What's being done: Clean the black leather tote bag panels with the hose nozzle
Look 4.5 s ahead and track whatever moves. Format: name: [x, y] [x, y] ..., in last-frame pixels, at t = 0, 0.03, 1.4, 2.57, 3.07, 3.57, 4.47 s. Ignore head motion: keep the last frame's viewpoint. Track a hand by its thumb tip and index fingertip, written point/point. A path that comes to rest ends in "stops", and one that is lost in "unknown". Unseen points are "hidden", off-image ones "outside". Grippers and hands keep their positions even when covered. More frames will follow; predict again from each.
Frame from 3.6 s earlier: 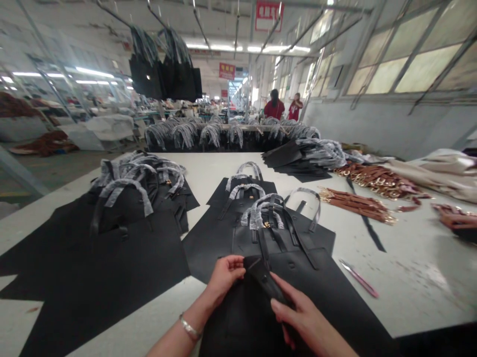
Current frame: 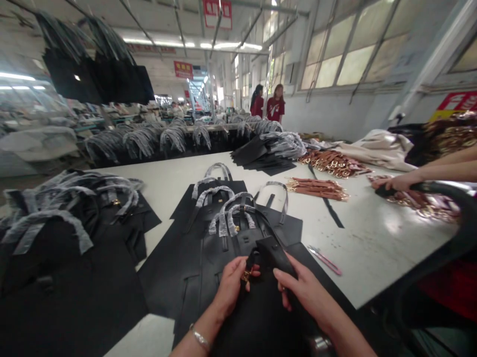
black hose nozzle: [277, 260] [278, 262] [284, 299] [303, 282] [331, 296] [352, 309] [299, 298]
black leather tote panel with handle: [262, 315] [262, 318] [268, 348] [266, 299] [246, 275] [228, 252] [250, 333]
left hand: [247, 259]/[253, 261] [246, 259]/[253, 261] [266, 290]/[261, 273] [250, 267]/[250, 270] unknown
right hand: [276, 272]/[274, 252] [275, 276]/[272, 255] [281, 314]/[278, 282] [301, 297]/[304, 272] [331, 311]/[325, 281] [357, 333]/[347, 296] [292, 294]/[288, 284]

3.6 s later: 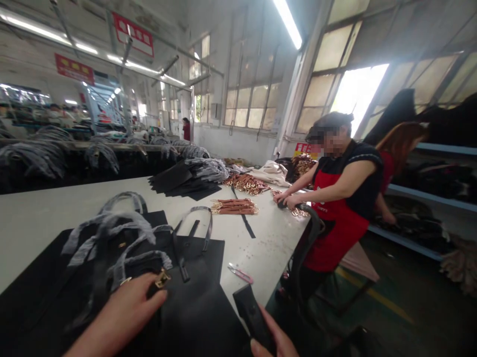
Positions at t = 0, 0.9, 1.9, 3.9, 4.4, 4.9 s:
black hose nozzle: [253, 317] [211, 336] outside hidden hidden [219, 317]
black leather tote panel with handle: [112, 327] outside outside outside outside outside
left hand: [163, 289]/[159, 291] outside/[163, 345] outside [160, 310]/[157, 293] [114, 313]/[109, 305] [127, 306]/[132, 301]
right hand: [254, 340]/[252, 306] [201, 338]/[203, 326] outside/[157, 352] unknown

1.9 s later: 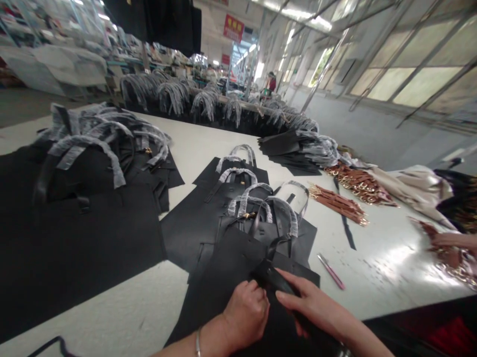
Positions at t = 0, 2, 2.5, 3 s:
black hose nozzle: [277, 283] hidden hidden [315, 288]
black leather tote panel with handle: [242, 302] [262, 280] [256, 281] [261, 284]
left hand: [265, 306]/[265, 309] [273, 245]/[272, 232] [242, 223]/[239, 216] [251, 226]/[252, 224]

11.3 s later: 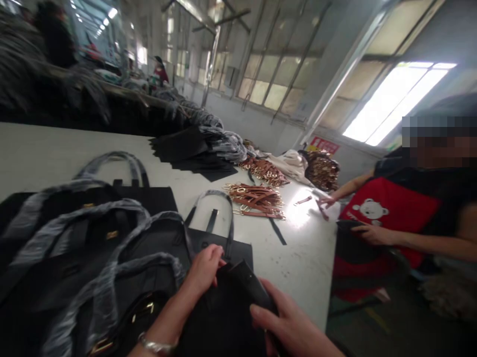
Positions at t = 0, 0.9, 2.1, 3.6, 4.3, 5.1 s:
black hose nozzle: hidden [273, 264] [261, 267] [235, 274] hidden hidden
black leather tote panel with handle: [175, 317] outside outside outside [176, 301] [206, 270]
left hand: [216, 250]/[219, 259] [228, 279]/[235, 262] [195, 249]/[203, 239] [189, 254]/[196, 243] [219, 271]/[218, 273] [232, 270]/[232, 278]

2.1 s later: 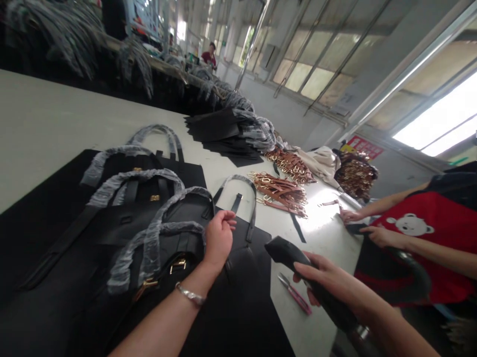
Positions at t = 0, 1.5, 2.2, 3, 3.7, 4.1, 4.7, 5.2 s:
black hose nozzle: [292, 259] [265, 258] hidden hidden hidden outside outside outside
black leather tote panel with handle: [194, 312] [194, 312] [211, 266] [239, 247] outside stops
left hand: [228, 226]/[236, 219] [222, 229]/[229, 221] [247, 251]/[245, 252] [258, 254]/[256, 261] unknown
right hand: [294, 262]/[293, 267] [265, 256]/[267, 265] unknown

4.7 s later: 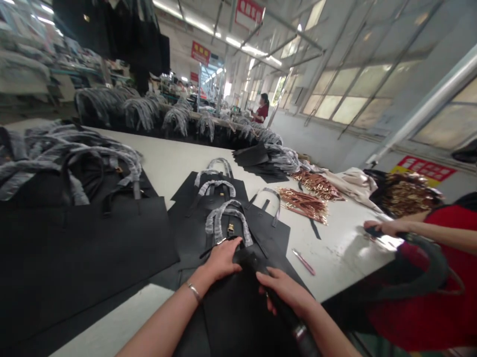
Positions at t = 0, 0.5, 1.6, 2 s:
black hose nozzle: [257, 269] [257, 257] [239, 274] [240, 269]
left hand: [240, 269]/[242, 240] [241, 272]/[245, 235] [212, 282]/[222, 266] [202, 287]/[205, 255]
right hand: [256, 271]/[258, 279] [259, 258]/[259, 254] [235, 269]/[235, 274] [237, 269]/[236, 263]

